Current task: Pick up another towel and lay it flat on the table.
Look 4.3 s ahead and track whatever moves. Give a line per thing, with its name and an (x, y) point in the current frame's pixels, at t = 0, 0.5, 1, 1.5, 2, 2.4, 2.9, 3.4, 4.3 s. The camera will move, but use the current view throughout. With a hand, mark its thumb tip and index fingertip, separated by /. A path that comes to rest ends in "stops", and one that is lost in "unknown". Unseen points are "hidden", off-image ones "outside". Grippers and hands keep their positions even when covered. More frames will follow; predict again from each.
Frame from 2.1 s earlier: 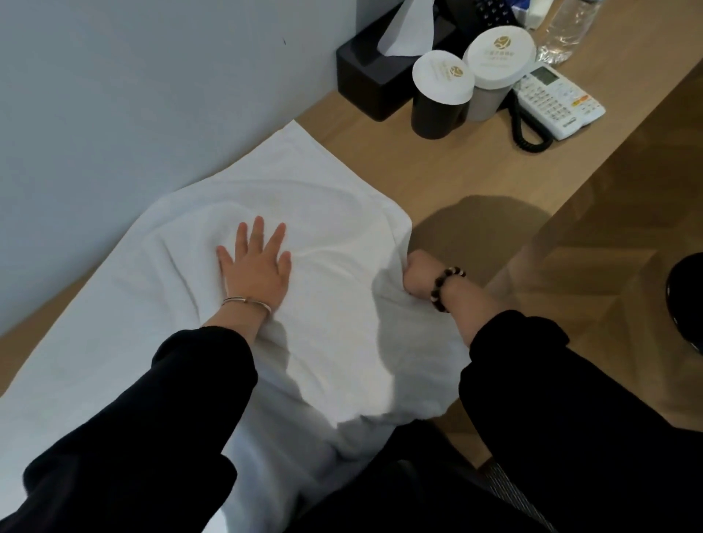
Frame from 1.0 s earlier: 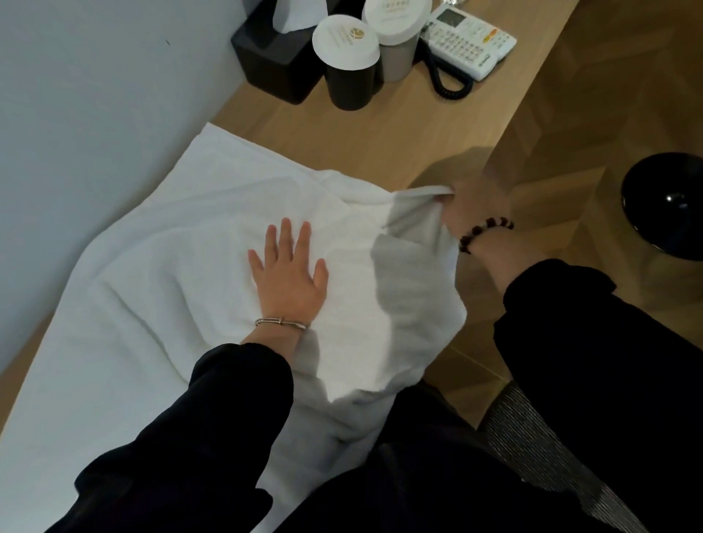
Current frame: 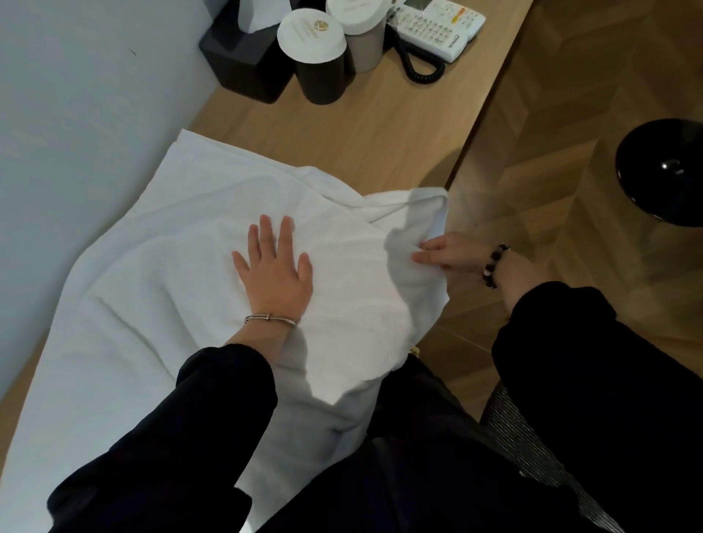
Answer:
white bath towel: (214, 335) (225, 333) (235, 315) (240, 317) (240, 311) (211, 352) (216, 351) (213, 346) (222, 327)
left hand: (302, 254)/(284, 223) (339, 201)/(345, 196) (335, 170)/(337, 168) (343, 171)/(339, 170) (304, 184)/(314, 166) (189, 281)/(158, 266) (216, 295)/(187, 273) (255, 267)/(231, 244) (295, 280)/(302, 251)
right hand: (406, 249)/(408, 262) (416, 224)/(417, 228) (418, 212)/(427, 226) (443, 252)/(459, 255) (397, 188)/(394, 168) (307, 180)/(324, 164) (320, 151)/(335, 137) (382, 156)/(397, 176) (462, 153)/(455, 185)

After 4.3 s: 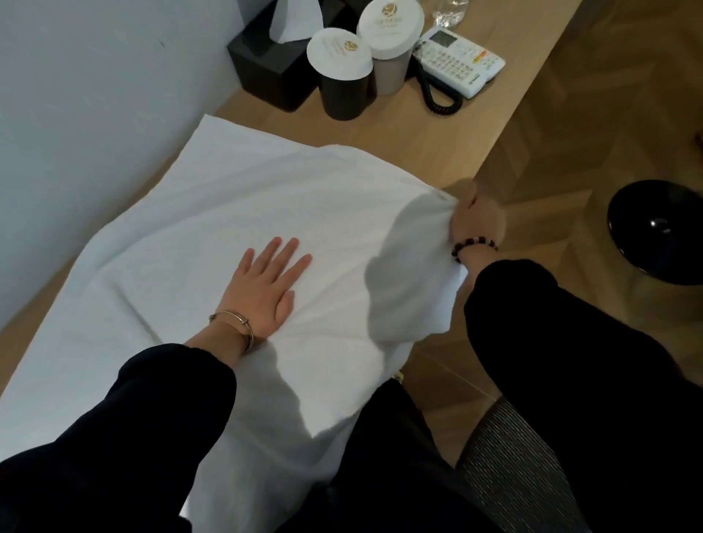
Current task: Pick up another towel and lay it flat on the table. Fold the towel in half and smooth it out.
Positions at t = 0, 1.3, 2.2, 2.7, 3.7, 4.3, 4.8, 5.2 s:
white bath towel: (209, 330) (192, 386) (133, 427) (155, 420) (173, 411) (182, 427) (183, 432) (181, 408)
left hand: (293, 289)/(303, 261) (57, 512)/outside outside (76, 495)/(34, 482) (112, 501)/(61, 502) outside outside (169, 415)/(126, 407)
right hand: (473, 185)/(462, 214) (86, 452)/(53, 419) outside (153, 370)/(155, 362) (220, 397)/(222, 410) (236, 486)/(239, 495) (191, 481)/(205, 458) (205, 335)/(201, 328)

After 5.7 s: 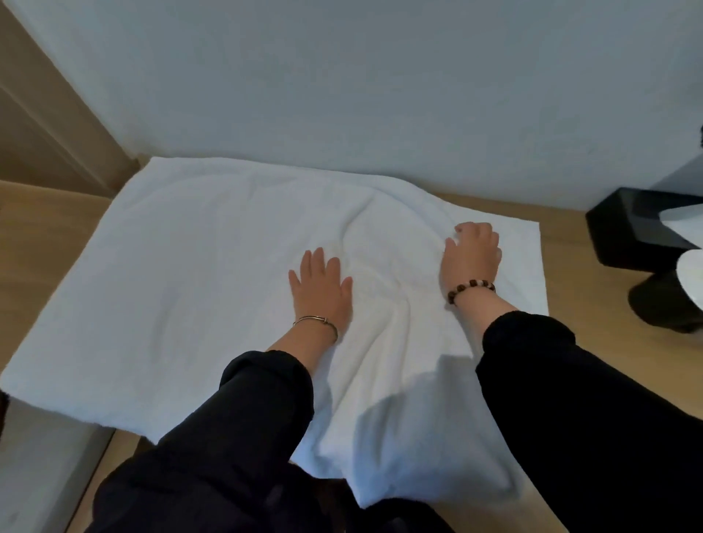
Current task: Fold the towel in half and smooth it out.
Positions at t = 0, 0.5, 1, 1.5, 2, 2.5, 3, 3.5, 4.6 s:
white bath towel: (308, 313) (316, 298) (324, 302) (339, 299) (339, 303) (327, 297) (325, 307) (325, 315) (275, 334)
left hand: (343, 276)/(333, 259) (373, 274)/(374, 241) (382, 285)/(403, 255) (385, 288)/(405, 263) (348, 220)/(347, 202) (340, 218)/(345, 195) (380, 332)/(383, 299) (391, 353)/(402, 314) (377, 351)/(343, 353)
right hand: (452, 236)/(459, 227) (476, 230)/(487, 237) (530, 223)/(542, 221) (515, 216)/(541, 189) (452, 251)/(469, 230) (458, 245)/(469, 221) (434, 353)/(443, 317) (503, 379)/(537, 364) (378, 261)/(375, 272)

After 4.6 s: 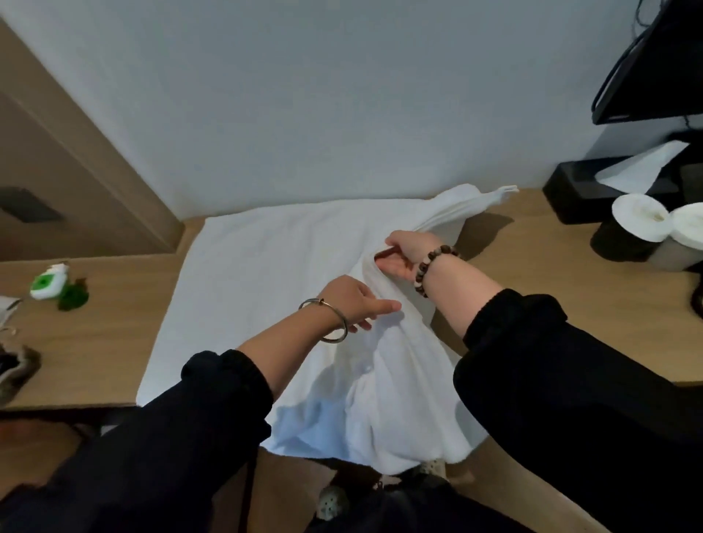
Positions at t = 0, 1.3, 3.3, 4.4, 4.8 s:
white bath towel: (319, 324) (236, 298) (229, 152) (168, 29) (224, 116)
left hand: (398, 305)/(375, 316) (178, 150)/(161, 163) outside unknown
right hand: (384, 245)/(384, 252) (189, 91)/(227, 105) outside unknown

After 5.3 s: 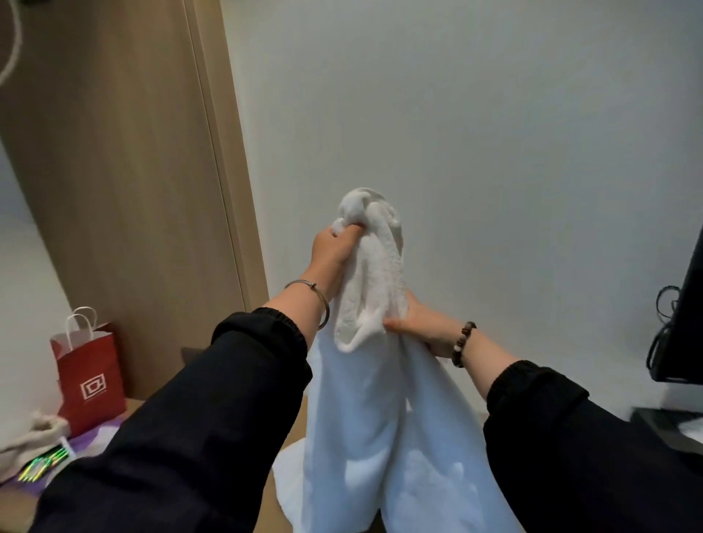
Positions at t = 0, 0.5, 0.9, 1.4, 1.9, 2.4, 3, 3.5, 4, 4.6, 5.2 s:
white bath towel: (384, 401) (391, 393) (374, 430) outside outside (395, 521) (394, 531) (403, 523) (406, 518) (411, 515) (418, 517)
left hand: (362, 229)/(363, 234) (383, 301)/(375, 290) (350, 358)/(352, 357) outside (283, 463)/(301, 478) (342, 387)/(337, 384) (381, 433)/(372, 407) (432, 472)/(423, 442) (432, 474)/(424, 444) (449, 465)/(440, 444) (483, 492)/(470, 459)
right hand: (376, 327)/(374, 286) (396, 308)/(401, 304) (369, 341)/(376, 340) outside (350, 503)/(332, 482) (446, 424)/(459, 427) (432, 437)/(457, 429) (455, 461)/(463, 453) (515, 413)/(517, 414) (558, 470)/(584, 486) (605, 477)/(604, 485)

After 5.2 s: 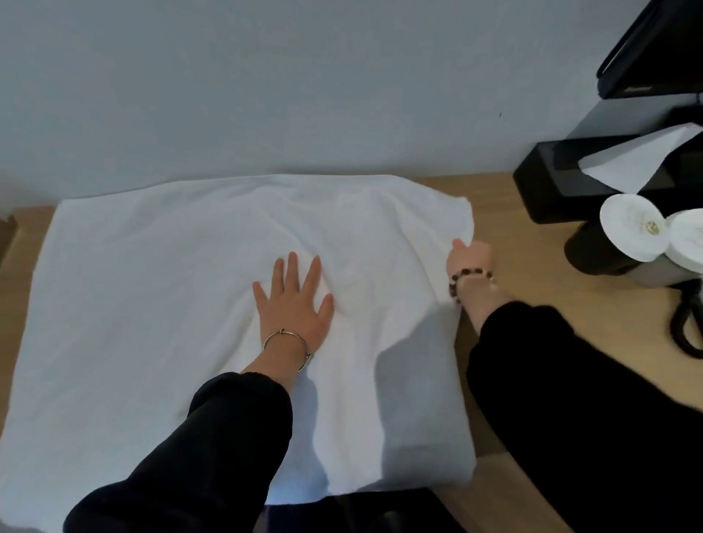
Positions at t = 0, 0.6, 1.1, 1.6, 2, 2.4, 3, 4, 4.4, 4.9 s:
white bath towel: (247, 335) (262, 329) (273, 311) (273, 305) (283, 311) (284, 312) (270, 318) (270, 318) (224, 341) (171, 345)
left hand: (325, 294)/(312, 256) (327, 276)/(311, 248) (361, 296)/(352, 260) (440, 372)/(447, 332) (436, 373)/(446, 329) (434, 368)/(444, 325) (381, 343)/(398, 321) (37, 441)/(12, 433) (61, 513)/(51, 516) outside
right hand: (474, 241)/(470, 246) (476, 243)/(481, 264) (481, 319)/(488, 341) (489, 319)/(503, 352) (494, 411)/(490, 425) (499, 456)/(522, 469) (471, 376)/(504, 346) (94, 387)/(59, 359) (44, 449)/(41, 451) outside

